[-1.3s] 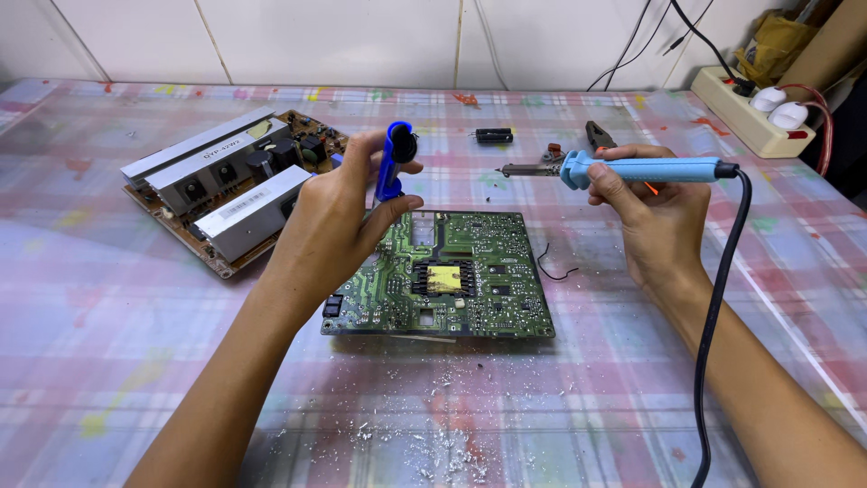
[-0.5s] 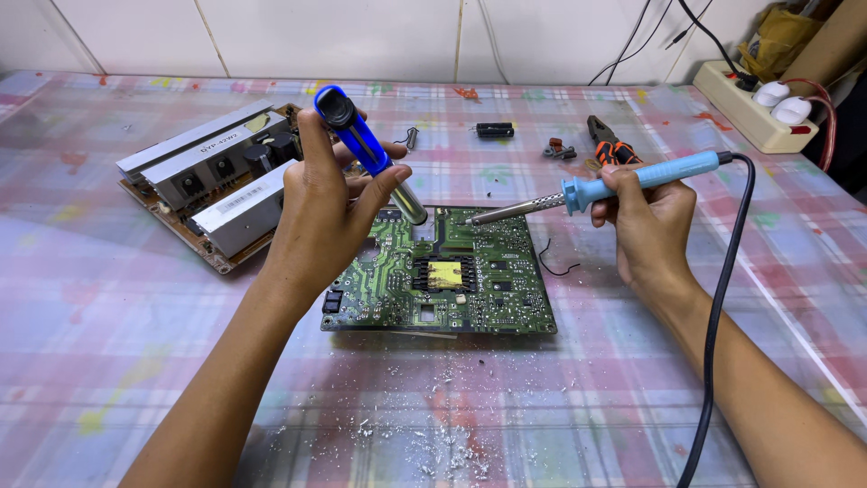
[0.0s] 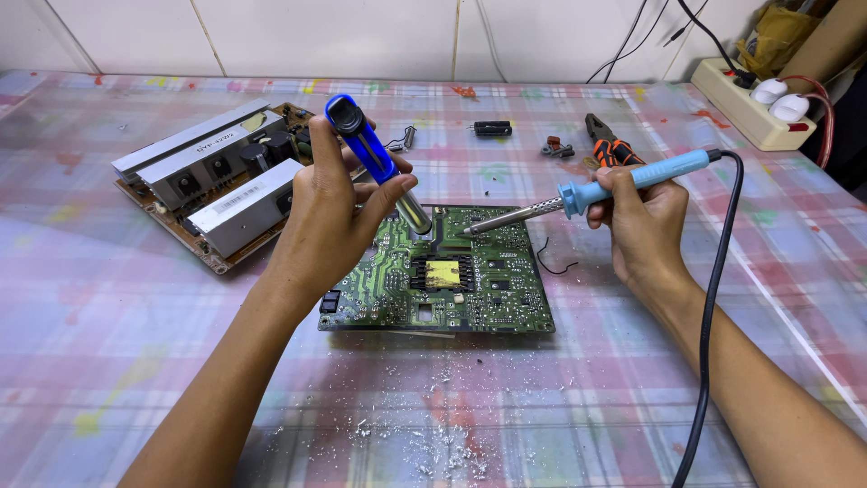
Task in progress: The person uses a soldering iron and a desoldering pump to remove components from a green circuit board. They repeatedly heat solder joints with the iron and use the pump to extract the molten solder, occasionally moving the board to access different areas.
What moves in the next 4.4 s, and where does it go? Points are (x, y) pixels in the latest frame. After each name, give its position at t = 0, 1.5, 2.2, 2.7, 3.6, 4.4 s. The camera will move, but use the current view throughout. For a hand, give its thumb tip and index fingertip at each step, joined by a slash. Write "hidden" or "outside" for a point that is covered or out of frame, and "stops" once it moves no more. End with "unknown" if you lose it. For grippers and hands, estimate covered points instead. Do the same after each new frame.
light blue soldering iron: (592, 194) (595, 184) (593, 195) (592, 191) (607, 183) (600, 183)
blue and silver desoldering pump: (382, 165) (348, 145) (283, 163) (323, 130) (408, 179) (397, 167)
left hand: (409, 178)/(362, 151) (370, 137)/(355, 111) (261, 112)/(252, 121) (354, 135)/(337, 94) (431, 192)/(407, 158) (423, 178)/(399, 147)
right hand: (604, 173)/(598, 181) (573, 174)/(576, 179) (573, 183)/(578, 190) (577, 187)/(579, 183) (602, 160)/(601, 175) (596, 159)/(594, 166)

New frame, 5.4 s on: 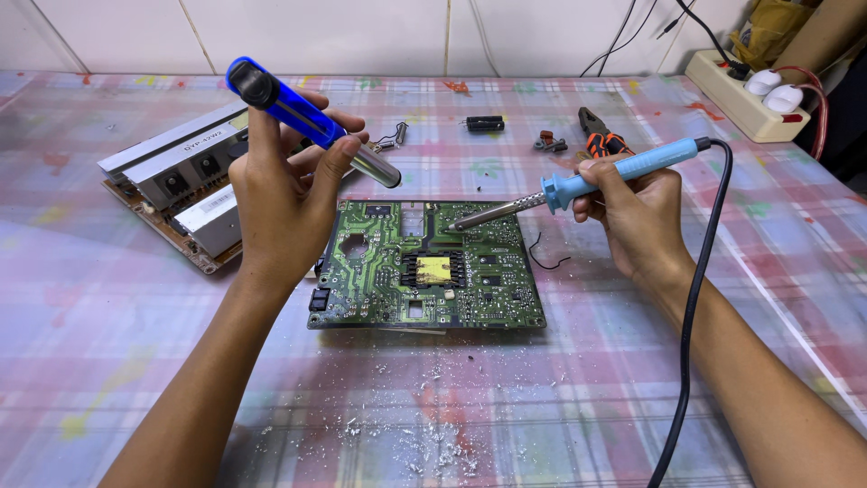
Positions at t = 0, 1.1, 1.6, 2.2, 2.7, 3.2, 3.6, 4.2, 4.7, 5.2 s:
light blue soldering iron: (583, 184) (579, 188) (566, 257) (488, 337) (493, 321) (517, 268) (518, 272) (511, 283) (518, 278) (516, 287)
blue and silver desoldering pump: (324, 131) (354, 152) (351, 146) (350, 157) (311, 136) (352, 160) (324, 152) (324, 154) (334, 156) (339, 158)
left hand: (351, 132)/(318, 107) (385, 162)/(354, 131) (384, 147)/(350, 124) (377, 153)/(340, 128) (350, 136)/(302, 104) (389, 166)/(349, 139) (359, 149)/(317, 122) (361, 155)/(316, 133) (368, 158)/(326, 134) (373, 159)/(335, 140)
right hand: (586, 163)/(582, 174) (571, 178)/(574, 182) (553, 253)/(559, 252) (471, 319)/(467, 325) (482, 316)/(476, 316) (497, 262)/(505, 257) (505, 267)/(511, 260) (496, 281)/(501, 275) (507, 272)/(510, 272) (510, 281)/(509, 282)

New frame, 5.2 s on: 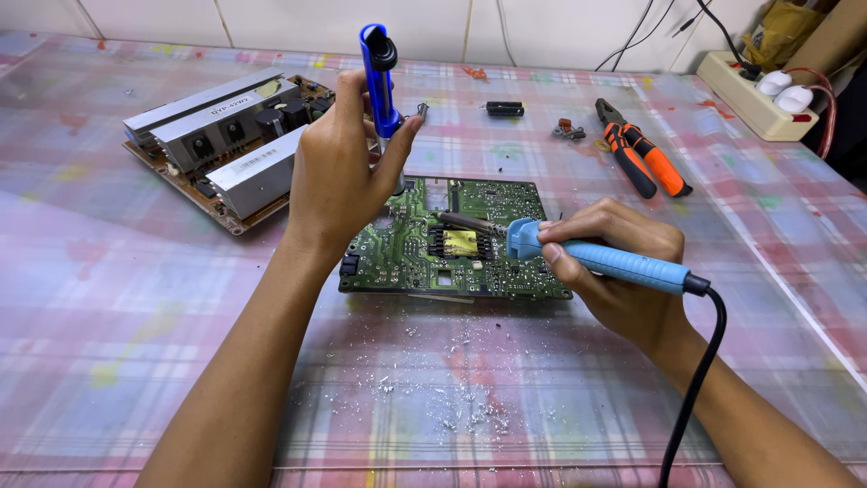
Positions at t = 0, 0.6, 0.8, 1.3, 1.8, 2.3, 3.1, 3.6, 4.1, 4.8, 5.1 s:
light blue soldering iron: (555, 248) (557, 240) (556, 243) (559, 214) (573, 207) (570, 215) (568, 205) (556, 222) (558, 222) (573, 209) (574, 199)
blue and silver desoldering pump: (385, 117) (388, 120) (389, 121) (391, 125) (390, 123) (391, 123) (337, 61) (315, 81) (309, 75) (413, 105) (397, 120)
left hand: (417, 119)/(383, 98) (421, 123)/(384, 98) (419, 123)/(386, 100) (425, 130)/(393, 103) (421, 127)/(388, 103) (418, 127)/(388, 102) (365, 65)/(340, 20) (337, 47)/(302, 126) (301, 71)/(270, 72) (424, 134)/(424, 60) (412, 147)/(403, 108)
right hand: (550, 241)/(548, 243) (551, 232)/(552, 234) (549, 237)/(550, 239) (545, 212)/(545, 208) (565, 197)/(567, 203) (559, 216)/(560, 209) (562, 217)/(570, 199) (548, 241)/(551, 225) (548, 241)/(548, 222) (565, 212)/(565, 201) (576, 188)/(576, 196)

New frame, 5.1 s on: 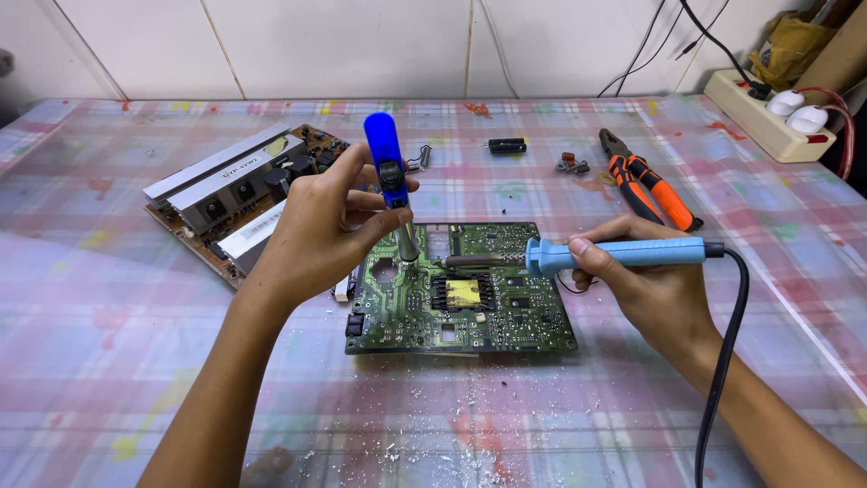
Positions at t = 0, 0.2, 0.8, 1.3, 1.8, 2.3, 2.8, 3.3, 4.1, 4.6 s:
light blue soldering iron: (574, 256) (576, 250) (579, 249) (575, 250) (580, 257) (578, 259) (578, 260) (578, 262) (565, 266) (499, 205)
blue and silver desoldering pump: (394, 192) (389, 183) (397, 191) (384, 187) (344, 169) (346, 174) (348, 176) (358, 185) (379, 202) (372, 202)
left hand: (410, 216)/(399, 181) (403, 206)/(396, 167) (404, 216)/(398, 179) (394, 204)/(385, 171) (358, 186)/(337, 152) (362, 192)/(342, 155) (363, 196)/(345, 157) (373, 206)/(353, 174) (393, 225)/(388, 188) (385, 217)/(382, 188)
right hand: (575, 246)/(577, 252) (580, 236)/(578, 247) (582, 235)/(579, 246) (580, 236)/(577, 246) (588, 240)/(582, 248) (586, 240)/(581, 248) (584, 241)/(581, 251) (584, 243)/(581, 253) (561, 250)/(568, 264) (472, 202)/(488, 208)

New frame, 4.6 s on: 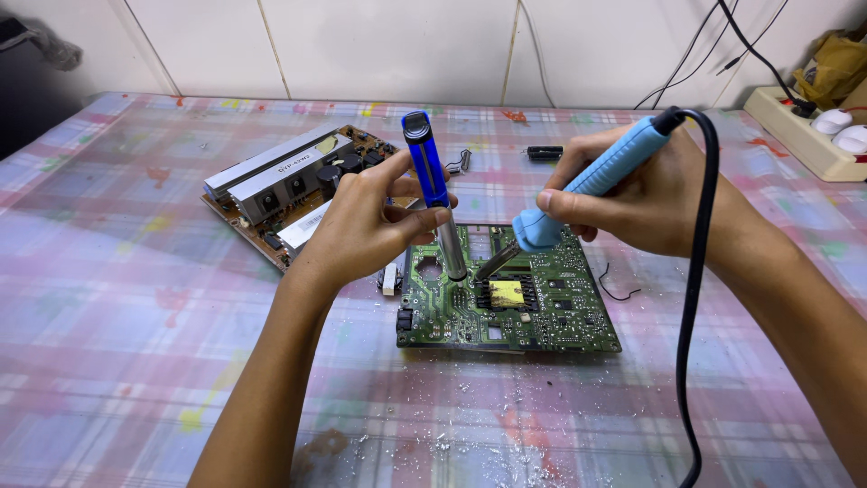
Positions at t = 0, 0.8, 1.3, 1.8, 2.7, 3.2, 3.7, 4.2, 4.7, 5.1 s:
light blue soldering iron: (564, 207) (614, 261) (597, 320) (601, 303) (618, 271) (617, 278) (614, 280) (601, 309) (614, 288) (610, 300)
blue and silver desoldering pump: (436, 199) (391, 168) (364, 168) (329, 159) (427, 179) (423, 186) stops
left hand: (448, 214)/(445, 187) (407, 162)/(398, 135) (357, 127)/(346, 199) (311, 160)/(292, 154) (449, 191)/(425, 159) (443, 197)/(420, 160) (439, 197)/(413, 170) (438, 196)/(415, 174) stops
right hand: (538, 203)/(551, 210) (603, 252)/(616, 265) (571, 318)/(589, 320) (580, 293)/(596, 304) (607, 249)/(615, 278) (604, 253)/(613, 277) (602, 255)/(611, 281) (582, 292)/(601, 310) (596, 275)/(617, 288) (592, 285)/(607, 296)

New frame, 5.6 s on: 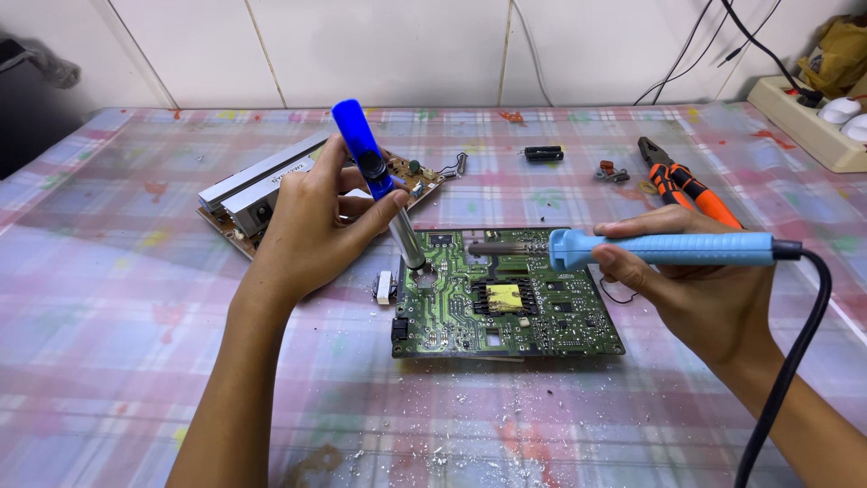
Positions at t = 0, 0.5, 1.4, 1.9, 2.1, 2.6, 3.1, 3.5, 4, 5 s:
light blue soldering iron: (615, 249) (623, 241) (635, 235) (591, 260) (590, 261) (583, 262) (590, 267) (600, 252) (593, 253) (585, 252)
blue and silver desoldering pump: (382, 187) (412, 197) (397, 191) (403, 199) (398, 195) (389, 204) (389, 202) (376, 195) (353, 175) (358, 175)
left hand: (404, 198)/(379, 161) (435, 206)/(405, 180) (420, 200)/(389, 174) (426, 208)/(402, 172) (423, 206)/(392, 176) (413, 210)/(390, 181) (411, 207)/(386, 178) (400, 200)/(374, 168) (382, 174)/(345, 152) (381, 172)/(360, 145)
right hand: (603, 252)/(613, 230) (626, 211)/(616, 232) (645, 204)/(643, 225) (600, 235)/(597, 250) (598, 236)/(595, 253) (592, 235)/(588, 246) (589, 248)/(583, 262) (610, 229)/(601, 241) (601, 231)/(595, 244) (599, 224)/(592, 239)

